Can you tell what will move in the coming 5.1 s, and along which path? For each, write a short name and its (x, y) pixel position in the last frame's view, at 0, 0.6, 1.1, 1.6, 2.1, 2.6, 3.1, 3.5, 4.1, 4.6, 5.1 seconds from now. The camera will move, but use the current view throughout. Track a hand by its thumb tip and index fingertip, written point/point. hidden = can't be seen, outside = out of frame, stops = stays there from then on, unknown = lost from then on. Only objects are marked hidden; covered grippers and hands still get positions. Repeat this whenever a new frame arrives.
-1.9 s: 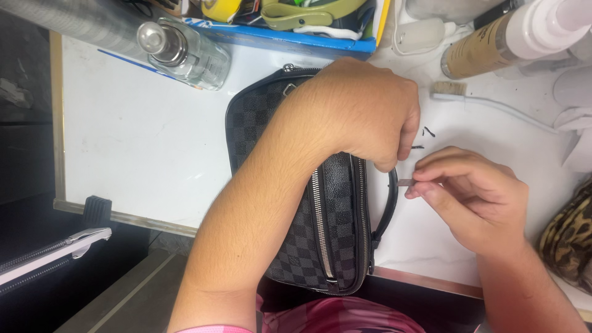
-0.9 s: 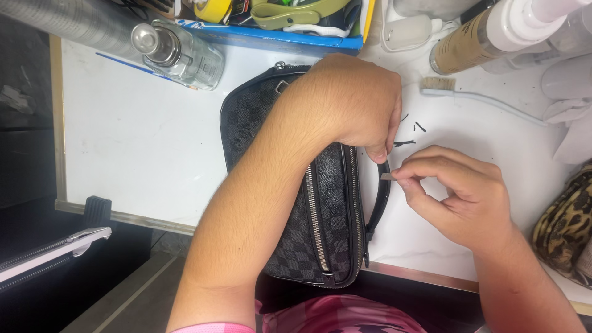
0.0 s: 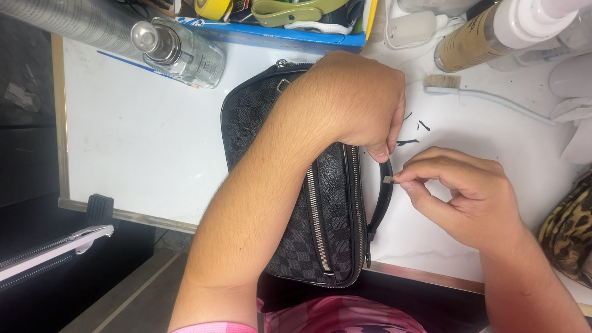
small metal blade: (390, 179) (390, 183) (388, 185) (387, 188) (387, 190) (387, 192) (386, 193) (386, 195) (384, 198) (383, 200) (388, 169)
left hand: (375, 159)/(383, 146) (374, 159)/(382, 145) (376, 159)/(382, 144) (373, 159)/(383, 144) (375, 159)/(383, 144) (373, 159)/(383, 144) (374, 159)/(384, 144) (373, 158)/(383, 145) (374, 158)/(385, 145) (373, 159)/(384, 146) (370, 128)/(369, 115)
right hand: (407, 182)/(401, 174) (406, 186)/(401, 178) (406, 189)/(401, 181) (406, 193)/(399, 183) (405, 196)/(398, 185) (405, 198)/(398, 188) (404, 201)/(398, 191) (405, 203)/(397, 193) (404, 207)/(398, 197) (404, 207)/(396, 199) (406, 173)/(401, 165)

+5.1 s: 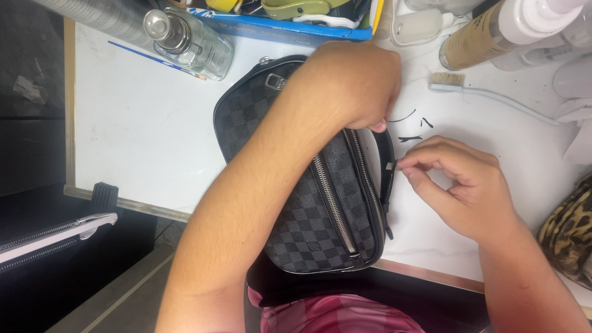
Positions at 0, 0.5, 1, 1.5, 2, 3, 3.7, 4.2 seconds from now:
small metal blade: (391, 166) (387, 163) (387, 165) (387, 167) (387, 168) (389, 173) (420, 161) (421, 167)
left hand: (374, 126)/(373, 113) (369, 144)/(386, 142) (380, 143)/(386, 138) (380, 144)/(385, 139) (381, 144)/(385, 139) (386, 153)/(395, 138) (400, 175)/(403, 165) (435, 109)/(417, 104)
right hand: (409, 171)/(405, 163) (404, 169)/(399, 160) (406, 168)/(398, 161) (407, 171)/(398, 163) (406, 173)/(399, 166) (406, 175)/(399, 170) (437, 163)/(433, 157) (439, 168)/(436, 163)

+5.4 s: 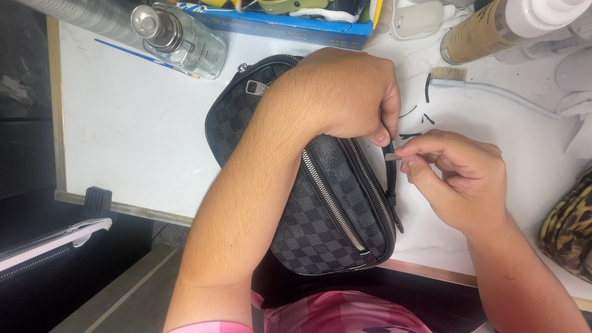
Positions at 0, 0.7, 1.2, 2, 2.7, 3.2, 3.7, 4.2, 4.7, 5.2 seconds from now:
small metal blade: (392, 156) (391, 160) (390, 162) (390, 165) (390, 169) (390, 178) (406, 164) (396, 158) (394, 160) (392, 164)
right hand: (413, 156)/(403, 151) (410, 162)/(402, 156) (408, 163)/(401, 158) (408, 167)/(400, 161) (407, 171)/(400, 166) (406, 179)/(400, 174) (427, 166)/(419, 158) (418, 158)/(408, 152) (415, 162)/(407, 157) (412, 165)/(404, 159)

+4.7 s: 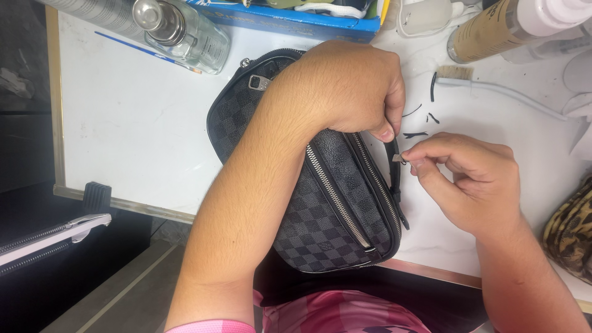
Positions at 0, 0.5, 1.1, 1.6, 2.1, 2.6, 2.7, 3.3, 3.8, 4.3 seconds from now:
small metal blade: (399, 157) (397, 161) (397, 175) (401, 154) (398, 153) (397, 155) (396, 156) (395, 159) (395, 163) (393, 166)
right hand: (419, 160)/(411, 155) (416, 163)/(409, 157) (417, 172)/(407, 169) (423, 154)/(415, 148) (418, 157)/(412, 148) (417, 158)/(408, 150) (416, 159)/(408, 151) (415, 161)/(405, 154) (414, 165)/(406, 157) (413, 168)/(405, 161)

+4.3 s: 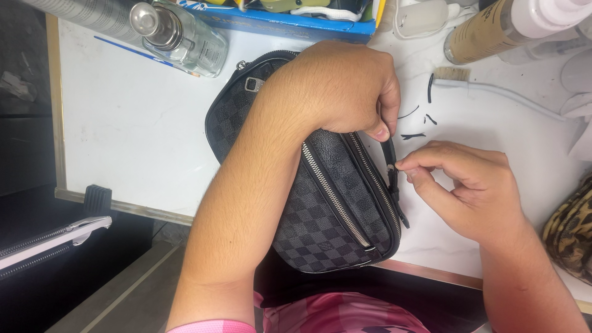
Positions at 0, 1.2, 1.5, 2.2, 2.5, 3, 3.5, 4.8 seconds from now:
small metal blade: (392, 167) (391, 172) (392, 173) (397, 175) (403, 172) (414, 167) (425, 161) (426, 186)
thin black edge trimming: hidden hidden hidden hidden hidden hidden (414, 158) (429, 162)
left hand: (383, 140)/(387, 127) (382, 142)/(386, 129) (381, 142)/(385, 129) (381, 136)/(400, 122) (402, 171)/(396, 155) (404, 161)/(396, 166) (391, 159)/(411, 160) (411, 167)/(417, 164)
right hand: (412, 170)/(404, 162) (411, 177)/(403, 168) (411, 178)/(403, 169) (409, 181)/(408, 177) (407, 183)/(409, 175) (418, 171)/(416, 173) (441, 161)/(437, 162) (442, 182)/(434, 185)

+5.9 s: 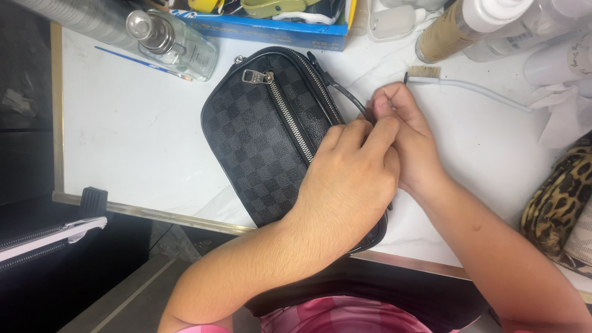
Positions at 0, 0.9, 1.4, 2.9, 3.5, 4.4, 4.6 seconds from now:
small metal blade: hidden (401, 134) (374, 164) (382, 172) (381, 173) (393, 173) (399, 160)
thin black edge trimming: hidden hidden hidden (389, 156) (388, 156) (405, 141) (415, 126)
left hand: (375, 173)/(373, 156) (369, 150)/(372, 142) (376, 143)/(372, 129) (375, 157)/(377, 158) (374, 159)/(376, 157) (397, 140)/(395, 135) (407, 132)/(387, 129)
right hand: (380, 96)/(376, 106) (415, 137)/(409, 138) (387, 163)/(386, 166) (391, 165)/(398, 168) (391, 168)/(398, 169) (399, 165)/(409, 164) (406, 158)/(413, 153)

